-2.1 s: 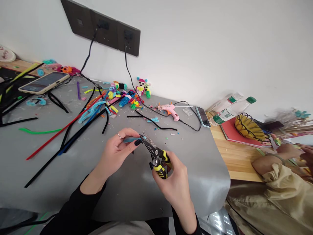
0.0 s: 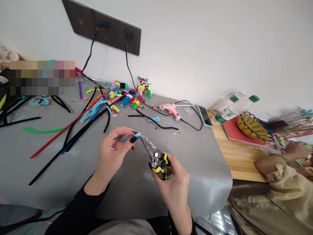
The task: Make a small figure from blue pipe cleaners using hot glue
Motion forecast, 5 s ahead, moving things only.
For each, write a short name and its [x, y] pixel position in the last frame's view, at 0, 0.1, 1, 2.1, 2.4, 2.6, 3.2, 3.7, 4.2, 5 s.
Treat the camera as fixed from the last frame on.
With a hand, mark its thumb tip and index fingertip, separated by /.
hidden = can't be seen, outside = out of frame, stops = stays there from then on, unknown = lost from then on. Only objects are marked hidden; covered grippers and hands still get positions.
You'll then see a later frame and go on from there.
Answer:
yellow and black pliers: [156, 157] [156, 157] [157, 156] [157, 157] [158, 157] [158, 157] [165, 155] [161, 158] [161, 158] [165, 155]
right hand: [159, 168]/[160, 158] [159, 168]/[160, 158] [157, 167]/[158, 158] [163, 168]/[163, 159] [163, 167]/[163, 158] [162, 167]/[163, 158] [166, 165]/[167, 157] [166, 166]/[167, 158] [166, 166]/[168, 158] [163, 165]/[165, 157]

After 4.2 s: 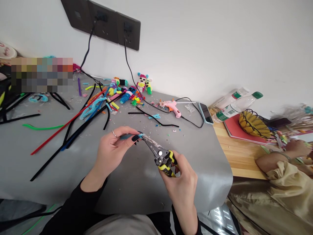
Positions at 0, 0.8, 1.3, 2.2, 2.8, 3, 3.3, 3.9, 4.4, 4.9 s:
left hand: [138, 135]/[138, 135] [139, 135]/[139, 135] [139, 137]/[140, 137] [139, 137]/[139, 137] [139, 139]/[139, 139] [140, 139]/[137, 140] [140, 139]/[136, 142] [140, 139]/[136, 142] [140, 139]/[136, 141] [139, 136]/[137, 136]

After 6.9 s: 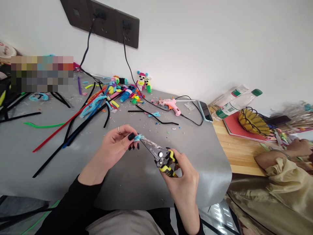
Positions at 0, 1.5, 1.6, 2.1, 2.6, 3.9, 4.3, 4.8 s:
yellow and black pliers: [161, 156] [162, 156] [163, 156] [162, 156] [162, 156] [186, 131] stops
folded light blue pipe cleaner: [136, 138] [137, 139] [137, 138] [138, 139] [138, 139] [134, 135] [142, 141] [144, 144]
left hand: [137, 137]/[136, 137] [138, 136]/[136, 139] [137, 136]/[135, 139] [137, 135]/[137, 138] [137, 137]/[138, 139] [140, 136]/[140, 135] [149, 142]/[147, 139] [144, 146]/[146, 144]
right hand: [167, 163]/[167, 152] [170, 164]/[168, 156] [170, 164]/[168, 156] [169, 163]/[168, 152] [169, 163]/[168, 152] [185, 134]/[193, 129] [153, 148]/[151, 139] [157, 146]/[156, 146]

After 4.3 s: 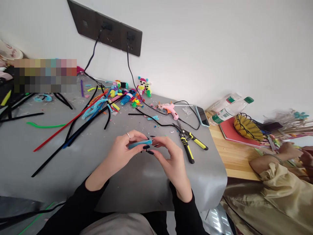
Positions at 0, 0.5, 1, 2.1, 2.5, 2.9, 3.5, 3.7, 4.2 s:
left hand: [147, 144]/[145, 141] [142, 147]/[144, 146] [144, 149]/[145, 148] [141, 147]/[143, 146] [141, 142]/[142, 139] [145, 143]/[143, 143] [144, 141]/[146, 141] [144, 140]/[146, 141] [149, 159]/[156, 150]
right hand: [151, 150]/[149, 141] [155, 148]/[154, 148] [154, 150]/[149, 151] [151, 151]/[144, 150] [150, 150]/[143, 149] [149, 150]/[143, 150] [150, 149]/[144, 150] [150, 149]/[144, 149] [151, 148]/[149, 154]

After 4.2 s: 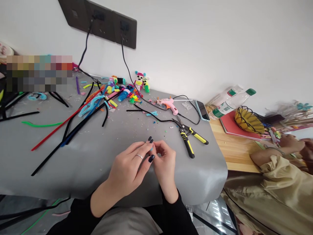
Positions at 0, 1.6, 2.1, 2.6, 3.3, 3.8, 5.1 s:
folded light blue pipe cleaner: hidden [139, 142] [136, 132] [132, 129] [131, 129] [132, 129] [138, 135]
pink hot glue gun: [169, 104] [169, 104] [169, 104] [169, 104] [176, 96] [150, 117] [160, 112]
left hand: [148, 155]/[156, 145] [131, 139]/[135, 139] [128, 130]/[131, 128] [125, 128]/[127, 127] [125, 128]/[127, 126] [124, 128]/[126, 129] [129, 130]/[132, 130]
right hand: [151, 143]/[149, 150] [145, 143]/[141, 138] unknown

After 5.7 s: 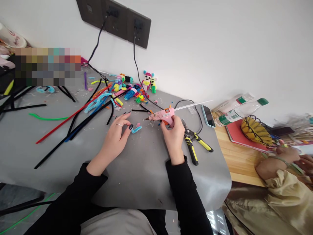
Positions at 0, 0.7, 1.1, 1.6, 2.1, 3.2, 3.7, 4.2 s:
pink hot glue gun: [164, 115] [164, 115] [156, 118] [151, 119] [151, 120] [151, 120] [153, 120] [155, 119]
right hand: [165, 122]/[168, 120] [165, 122]/[168, 121] [160, 124]/[161, 122] [155, 125]/[156, 121] [155, 125]/[155, 121] [156, 126]/[155, 122] [159, 126]/[157, 121] [161, 125]/[159, 121]

